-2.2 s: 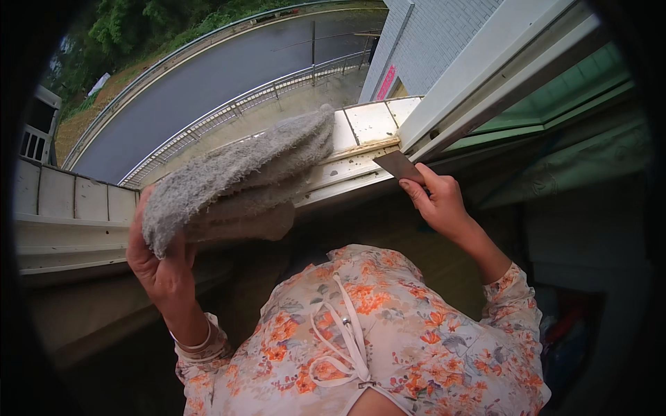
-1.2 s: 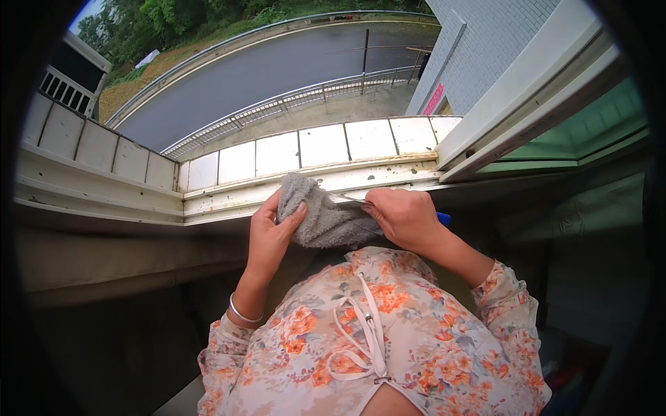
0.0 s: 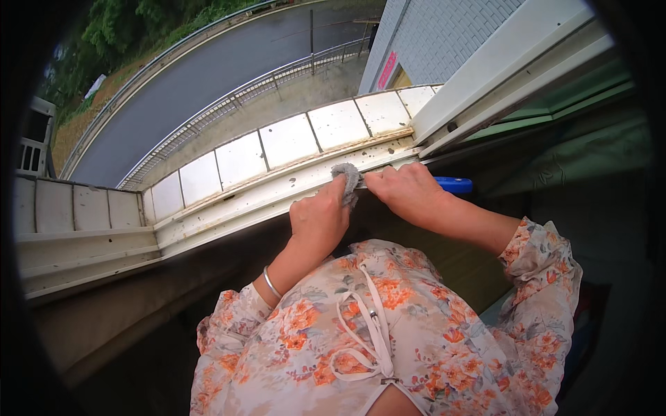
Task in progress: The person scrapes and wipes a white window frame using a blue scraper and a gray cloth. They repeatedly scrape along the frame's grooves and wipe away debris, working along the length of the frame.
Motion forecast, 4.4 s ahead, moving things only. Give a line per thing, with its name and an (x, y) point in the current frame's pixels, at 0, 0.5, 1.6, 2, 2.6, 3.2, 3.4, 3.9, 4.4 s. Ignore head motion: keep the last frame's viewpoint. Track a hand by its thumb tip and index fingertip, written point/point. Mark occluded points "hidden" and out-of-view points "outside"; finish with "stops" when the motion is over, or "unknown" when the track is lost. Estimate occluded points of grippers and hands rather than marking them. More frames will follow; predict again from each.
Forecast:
gray cloth: (348, 181) (379, 172) (284, 206) (383, 174) (367, 179) (420, 166) (424, 163) (417, 175) (383, 172)
blue-handled scraper: (439, 185) (468, 184) (383, 191) (476, 164) (463, 182) (507, 185) (508, 179) (471, 209) (473, 212)
left hand: (343, 203)/(341, 179) (368, 192)/(369, 175) (276, 227)/(280, 208) (365, 190)/(369, 186) (353, 192)/(355, 189) (405, 185)/(408, 177) (414, 177)/(417, 170) (415, 191)/(418, 177) (364, 161)/(371, 145)
right hand: (385, 187)/(383, 184) (406, 181)/(406, 178) (319, 213)/(319, 209) (412, 178)/(413, 178) (398, 188)/(399, 187) (451, 176)/(448, 173) (451, 174)/(448, 172) (451, 202)/(450, 197) (423, 188)/(420, 173)

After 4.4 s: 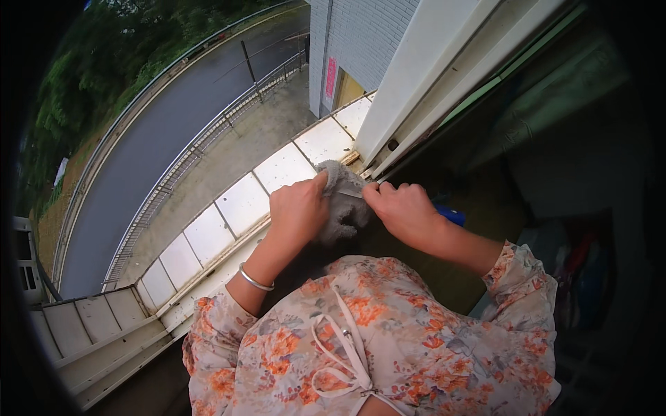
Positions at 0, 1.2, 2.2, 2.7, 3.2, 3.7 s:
gray cloth: (342, 203) (337, 227) (355, 176) (375, 151) (385, 131) (392, 124)
blue-handled scraper: (442, 213) (421, 211) (359, 250) (347, 231) (342, 225) (356, 222)
left hand: (321, 198)/(323, 180) (338, 194)/(334, 192) (350, 165)/(362, 148) (365, 154)/(383, 135) (386, 157)/(382, 140) (391, 154)/(396, 133)
right hand: (386, 205)/(378, 192) (371, 194)/(369, 187) (357, 209)/(351, 206) (366, 174)/(379, 159) (364, 153)/(381, 140) (368, 176)/(381, 154)

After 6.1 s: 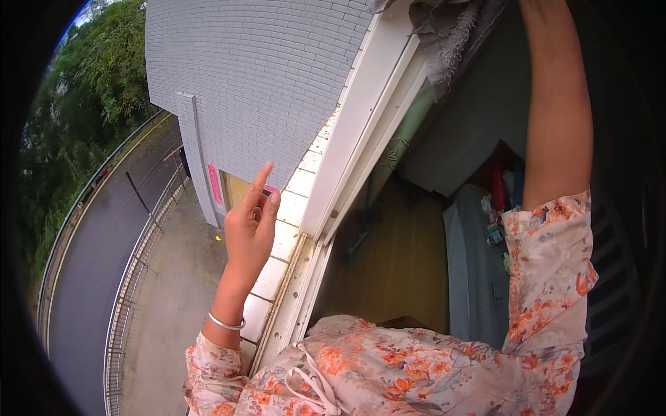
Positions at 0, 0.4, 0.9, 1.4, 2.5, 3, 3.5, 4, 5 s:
gray cloth: (450, 36) (331, 195) (326, 285) (309, 292) (319, 217) (383, 159) (461, 219) (398, 284) (373, 246)
blue-handled scraper: hidden (344, 219) (352, 306) (332, 280) (329, 244) (387, 209) (449, 253) (425, 278) hidden
left hand: (277, 196)/(269, 162) (281, 226)/(274, 200) (336, 284)/(324, 281) (314, 255)/(309, 251) (324, 219)/(330, 203) (384, 193)/(394, 158) (365, 259)/(376, 229) (297, 251)/(296, 228) (296, 273)/(294, 261)
right hand: outside (327, 227)/(347, 197) (343, 322)/(336, 302) (319, 294)/(323, 275) (317, 248)/(330, 227) (359, 200)/(394, 174) (439, 239)/(443, 233) (418, 288)/(419, 287) (386, 267)/(386, 247)

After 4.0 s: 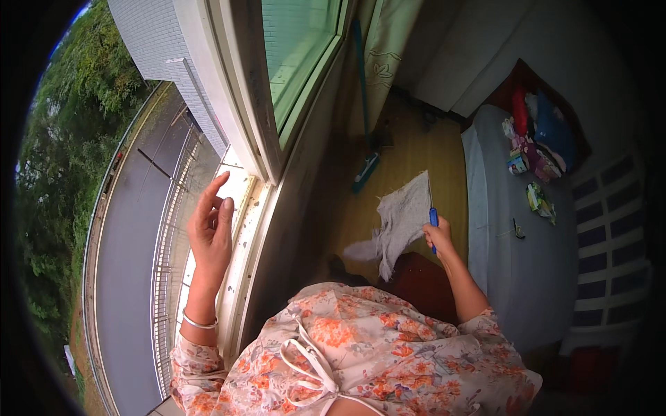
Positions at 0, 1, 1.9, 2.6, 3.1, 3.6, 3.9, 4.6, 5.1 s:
gray cloth: (401, 220) (344, 181) (236, 189) (340, 126) (413, 92) (243, 249) (242, 255) (235, 330) (283, 200)
blue-handled scraper: (433, 215) hidden (245, 177) hidden hidden (252, 226) (240, 228) (253, 345) (296, 197)
left hand: (230, 199)/(225, 174) (236, 221)/(237, 208) (206, 292)/(197, 275) (197, 295)/(179, 278) (196, 293)/(179, 276) (196, 315)/(179, 304) (232, 330)/(221, 322) (204, 360)/(194, 354) (208, 359)/(192, 352)
right hand: (424, 227)/(426, 225) (362, 205)/(361, 181) (260, 158)/(262, 158) unknown

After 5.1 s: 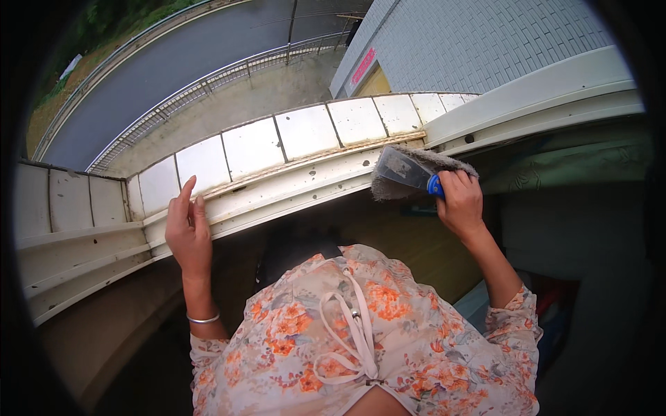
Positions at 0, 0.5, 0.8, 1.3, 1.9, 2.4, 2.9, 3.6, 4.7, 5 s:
gray cloth: (416, 172) (451, 225) (415, 195) (389, 178) (386, 187) (269, 225) (365, 191) (280, 220) (180, 247) (195, 236)
blue-handled scraper: (427, 182) (484, 244) (466, 218) (436, 181) (426, 181) (316, 207) (413, 176) (330, 200) (241, 205) (218, 207)
left hand: (198, 198)/(193, 176) (197, 193)/(194, 175) (198, 192)/(194, 173) (203, 193)/(196, 174) (206, 194)/(199, 175) (206, 195)/(199, 176) (206, 195)/(199, 177) (205, 199)/(194, 182) (171, 274)/(156, 263) (183, 255)/(170, 244)
right hand: (441, 195)/(439, 183) (470, 244)/(475, 239) (452, 225)/(460, 209) (463, 188)/(455, 175) (418, 197)/(442, 179) (322, 221)/(347, 202) (404, 192)/(425, 179) (329, 214)/(352, 200) (189, 235)/(171, 222) (216, 230)/(197, 220)

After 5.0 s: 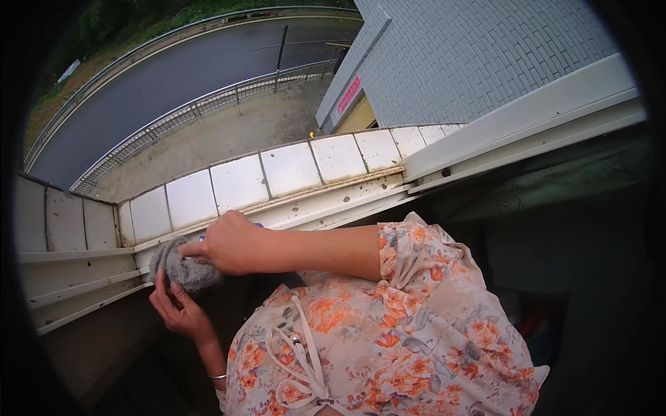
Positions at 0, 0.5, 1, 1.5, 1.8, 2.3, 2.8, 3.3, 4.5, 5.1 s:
gray cloth: (183, 266) (361, 216) (395, 226) (411, 227) (421, 224) (417, 214) (410, 243) (409, 220) (442, 213) (395, 215)
blue-handled scraper: (205, 239) (386, 214) (413, 257) (423, 258) (432, 219) (448, 218) (449, 266) (438, 263) (458, 199) (433, 193)
left hand: (171, 283)/(159, 272) (346, 232)/(353, 201) (383, 232)/(397, 220) (396, 235)/(412, 215) (400, 216)/(405, 198) (388, 221)/(391, 211) (390, 243)/(384, 231) (416, 224)/(407, 219) (459, 227)/(453, 226) (394, 224)/(381, 223)
right hand: (203, 261)/(185, 250) (387, 220)/(375, 200) (406, 258)/(405, 235) (421, 258)/(422, 239) (434, 227)/(427, 212) (445, 232)/(438, 216) (441, 271)/(448, 253) (442, 276)/(441, 261) (463, 206)/(460, 194) (443, 202)/(440, 192)

